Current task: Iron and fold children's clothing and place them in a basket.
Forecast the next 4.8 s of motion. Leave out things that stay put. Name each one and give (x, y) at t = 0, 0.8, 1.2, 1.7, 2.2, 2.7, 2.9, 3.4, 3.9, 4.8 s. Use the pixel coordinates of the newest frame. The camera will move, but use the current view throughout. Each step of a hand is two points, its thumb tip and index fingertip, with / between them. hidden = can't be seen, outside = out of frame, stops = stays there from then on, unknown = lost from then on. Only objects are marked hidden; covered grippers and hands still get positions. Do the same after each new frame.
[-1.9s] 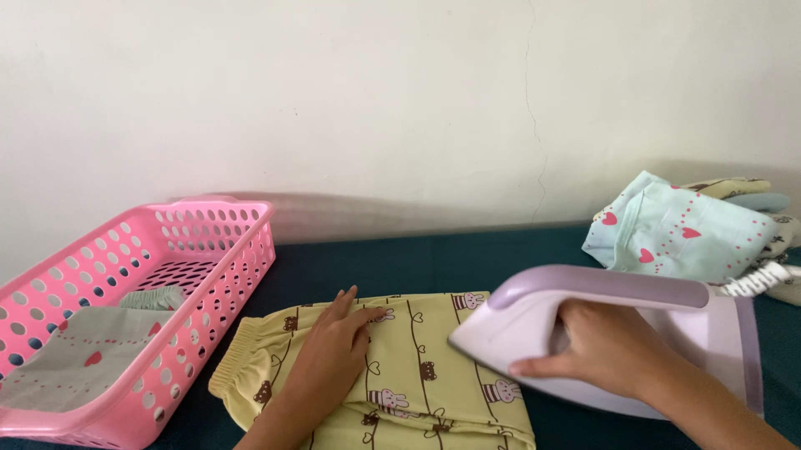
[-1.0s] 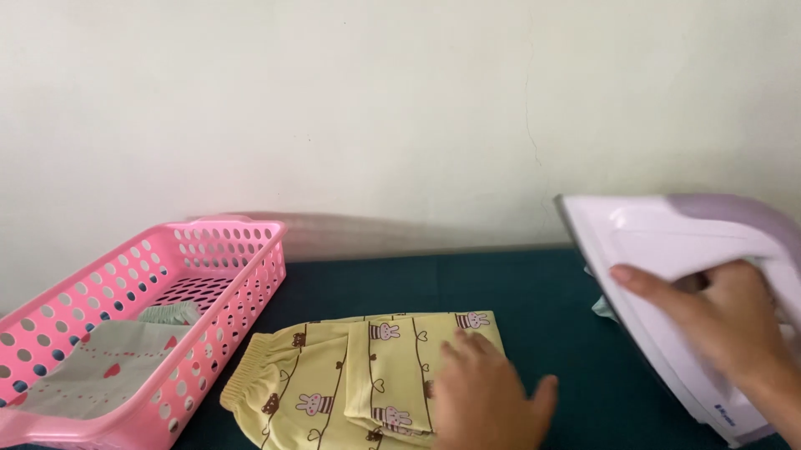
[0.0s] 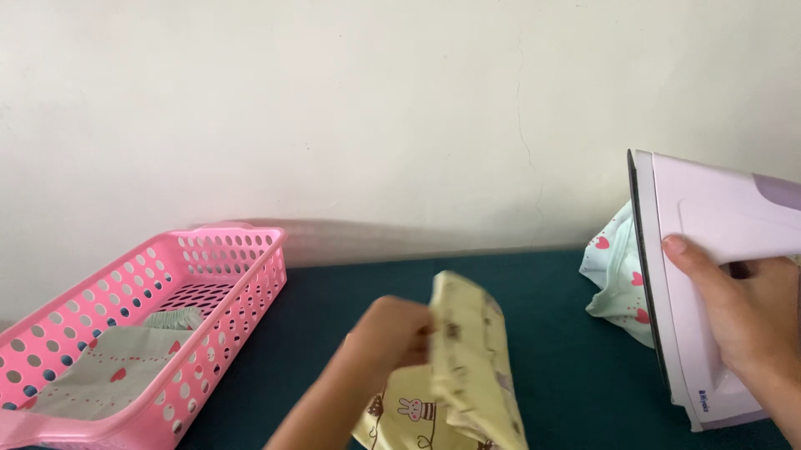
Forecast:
white and purple iron: (716, 288) (692, 289) (689, 296) (705, 293) (702, 294) (720, 288) (718, 284) (731, 283) stops
yellow bunny-print children's pants: (457, 375) (394, 374) (401, 369) (480, 369) (467, 362) (453, 368) (458, 367) (460, 368) (459, 366) (467, 366)
left hand: (434, 320)/(441, 330) (348, 342)/(326, 329) (373, 354)/(374, 358) (473, 318)/(476, 294) (432, 396)/(411, 355) (580, 401)/(566, 401) (612, 421)/(611, 414) (557, 406)/(537, 389) (555, 402)/(553, 392) (587, 428)/(594, 417)
right hand: (671, 248)/(694, 250) (653, 255)/(674, 248) (643, 268)/(662, 273) (636, 269)/(661, 266) (633, 268)/(654, 272) (668, 263)/(696, 246) (680, 262)/(705, 247) (710, 246)/(716, 234) stops

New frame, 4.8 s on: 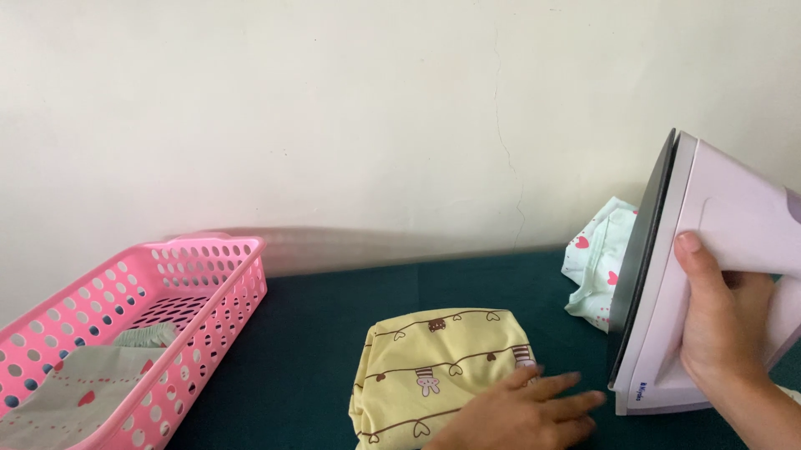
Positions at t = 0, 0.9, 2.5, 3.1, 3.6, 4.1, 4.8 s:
white and purple iron: (703, 278) (699, 277) (511, 356) (527, 350) (550, 346) (592, 339) (578, 319)
yellow bunny-print children's pants: (444, 375) (399, 367) stops
right hand: (681, 240)/(687, 227) (677, 238)/(684, 228) (429, 394)/(441, 330) (434, 375)/(473, 334) (455, 367)/(492, 318) (488, 338)/(535, 313) (478, 309)/(521, 303)

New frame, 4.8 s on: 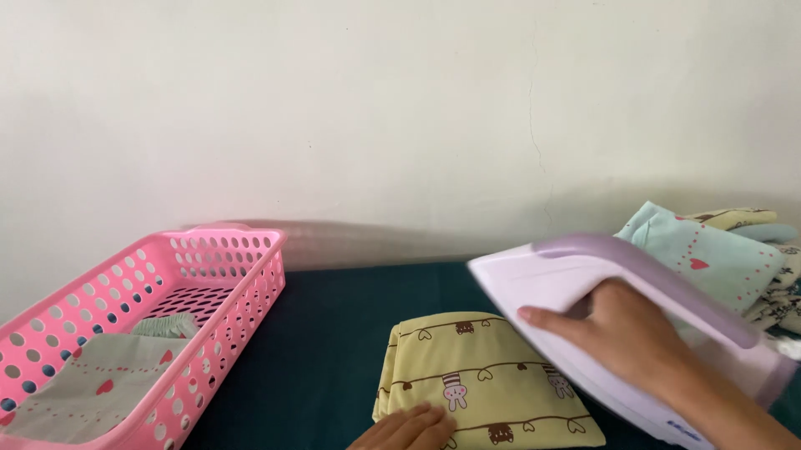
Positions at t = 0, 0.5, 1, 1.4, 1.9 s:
white and purple iron: (632, 335) (548, 346) (560, 352) (669, 286) (736, 309)
yellow bunny-print children's pants: (478, 381) (478, 381) (478, 381) (478, 381) (461, 375)
right hand: (521, 318)/(564, 313) (450, 331)/(488, 324) (459, 360)/(496, 317) (628, 240)/(626, 267) (800, 269)/(748, 247)

